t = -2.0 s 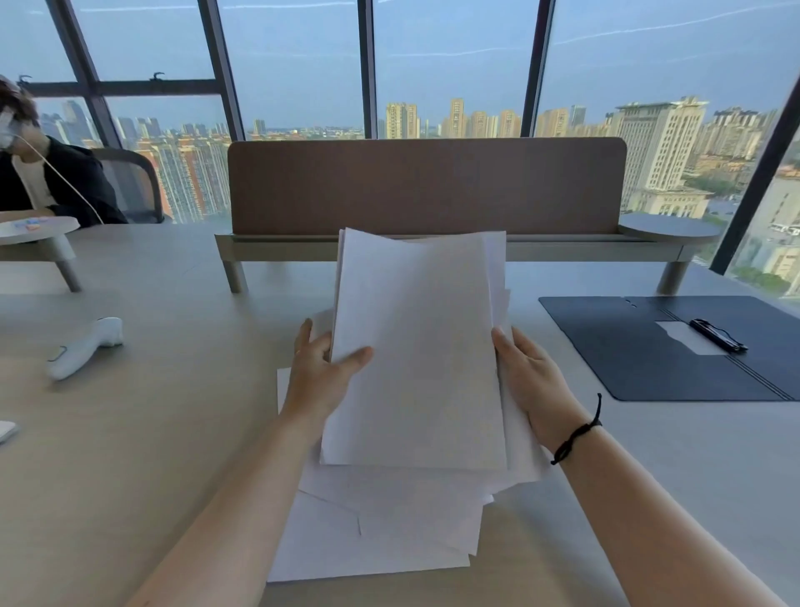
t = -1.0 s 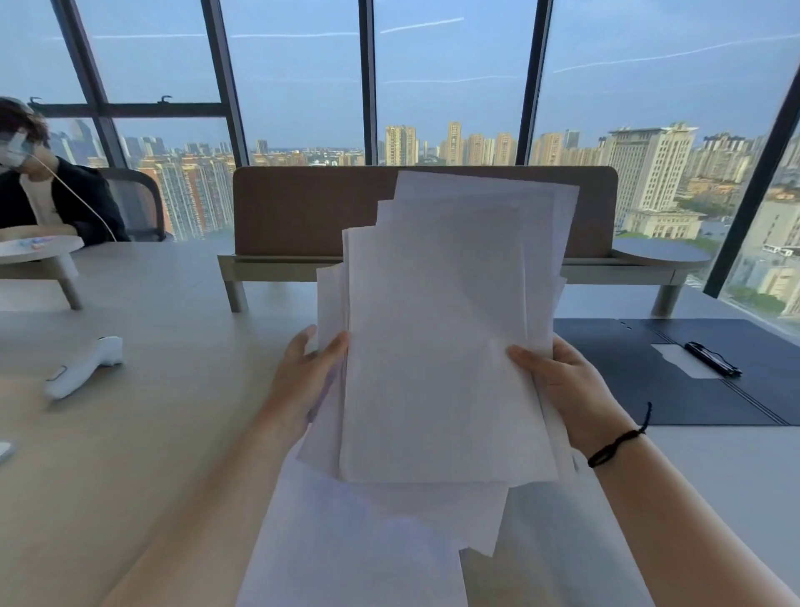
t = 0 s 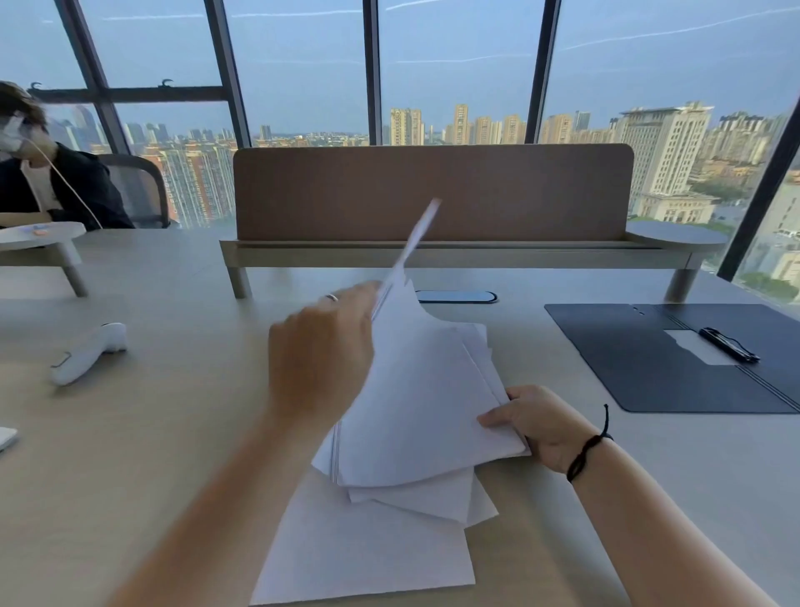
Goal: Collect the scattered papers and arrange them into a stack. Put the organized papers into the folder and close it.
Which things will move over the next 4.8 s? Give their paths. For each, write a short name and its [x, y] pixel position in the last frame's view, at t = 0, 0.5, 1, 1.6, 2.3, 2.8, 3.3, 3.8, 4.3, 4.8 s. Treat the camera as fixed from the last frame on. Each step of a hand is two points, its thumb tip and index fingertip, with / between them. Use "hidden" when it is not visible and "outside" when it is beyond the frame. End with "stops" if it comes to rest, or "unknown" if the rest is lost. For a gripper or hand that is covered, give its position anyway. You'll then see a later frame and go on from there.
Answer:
stack of white papers: [419, 394] [427, 394] [397, 397] [387, 453] [412, 294] [445, 305] [454, 318] [449, 319] [444, 326] [440, 341]
left hand: [360, 298]/[372, 287] [417, 441]/[440, 427] [265, 355]/[278, 375] [323, 383]/[301, 379] [358, 317]/[356, 308] [395, 250]/[393, 237] [387, 289]/[391, 290] [393, 338]/[391, 353] [393, 233]/[400, 205] [368, 229]/[382, 199]
right hand: [478, 427]/[472, 411] [501, 366]/[478, 393] [460, 405]/[449, 399] [438, 384]/[441, 399] [482, 313]/[476, 298] [500, 232]/[504, 216] [510, 322]/[508, 315] [495, 341]/[492, 342] [516, 238]/[500, 208] [510, 239]/[527, 204]

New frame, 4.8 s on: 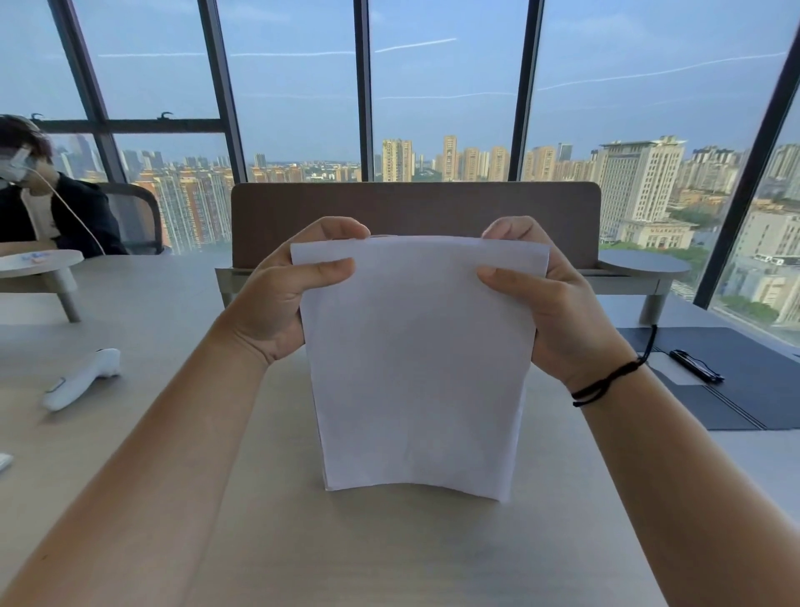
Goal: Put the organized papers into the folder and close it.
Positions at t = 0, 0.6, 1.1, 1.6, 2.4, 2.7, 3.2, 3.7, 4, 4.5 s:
stack of white papers: [419, 363] [422, 364] [422, 363] [430, 302] [420, 338] [452, 346] [629, 331] [615, 333] [563, 343] [401, 389]
black clip folder: [678, 375] [678, 375] [678, 375] [678, 375] [678, 375] [678, 375] [688, 381] [699, 386] [533, 447] [394, 441]
left hand: [356, 265]/[367, 240] [363, 264]/[381, 238] [364, 273]/[374, 243] [382, 334]/[383, 330] [380, 403]/[382, 400] [411, 385]/[421, 395] unknown
right hand: [478, 274]/[491, 245] [484, 262]/[483, 243] [486, 284]/[479, 256] [464, 329]/[461, 337] [447, 403]/[443, 417] [502, 382]/[494, 403] [668, 374]/[654, 388] [656, 372]/[643, 387] [602, 391]/[587, 399] [443, 421]/[428, 431]

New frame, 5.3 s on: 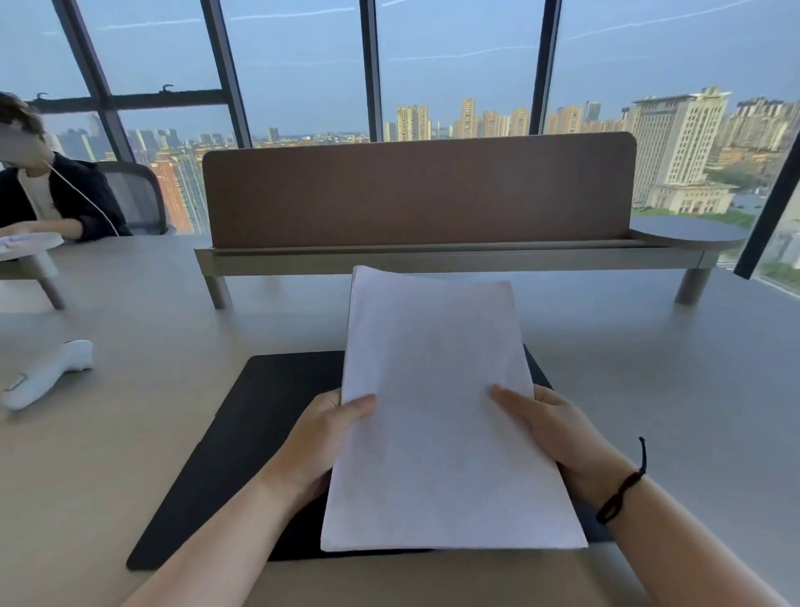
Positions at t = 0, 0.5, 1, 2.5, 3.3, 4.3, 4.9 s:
stack of white papers: [438, 407] [499, 411] [514, 387] [479, 435] [475, 437] [475, 437] hidden
black clip folder: [331, 451] [331, 451] [331, 451] [331, 451] [331, 451] [351, 460] [477, 444]
left hand: [375, 400]/[398, 403] [415, 396]/[395, 397] [415, 401]/[384, 405] [402, 400]/[378, 414] [404, 400]/[386, 406] [322, 300]/[273, 309] [440, 440]/[434, 407]
right hand: [496, 392]/[479, 403] [543, 391]/[533, 402] [560, 382]/[547, 391] [525, 393]/[515, 393] [545, 400]/[562, 381] [412, 492]/[443, 488] [638, 441]/[623, 433]

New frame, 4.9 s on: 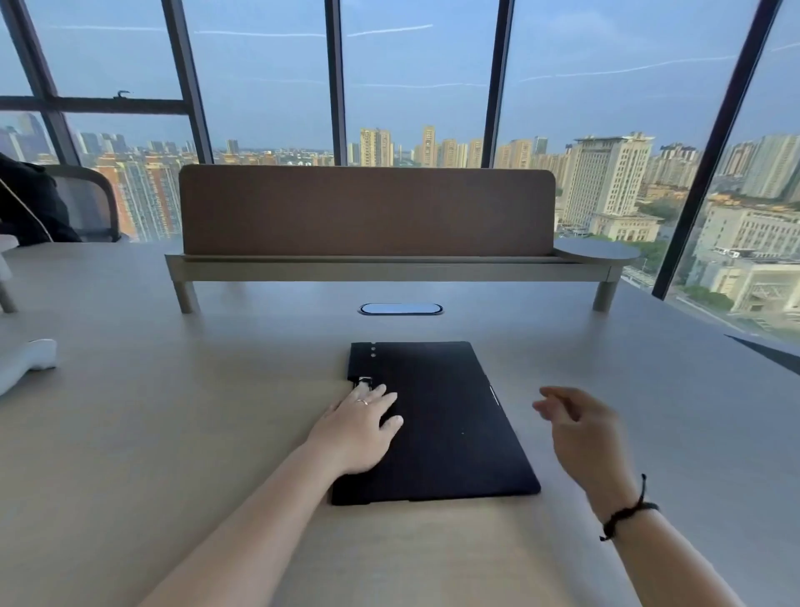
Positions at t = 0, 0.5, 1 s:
right hand: [546, 404]/[535, 398] [395, 441]/[400, 406] unknown

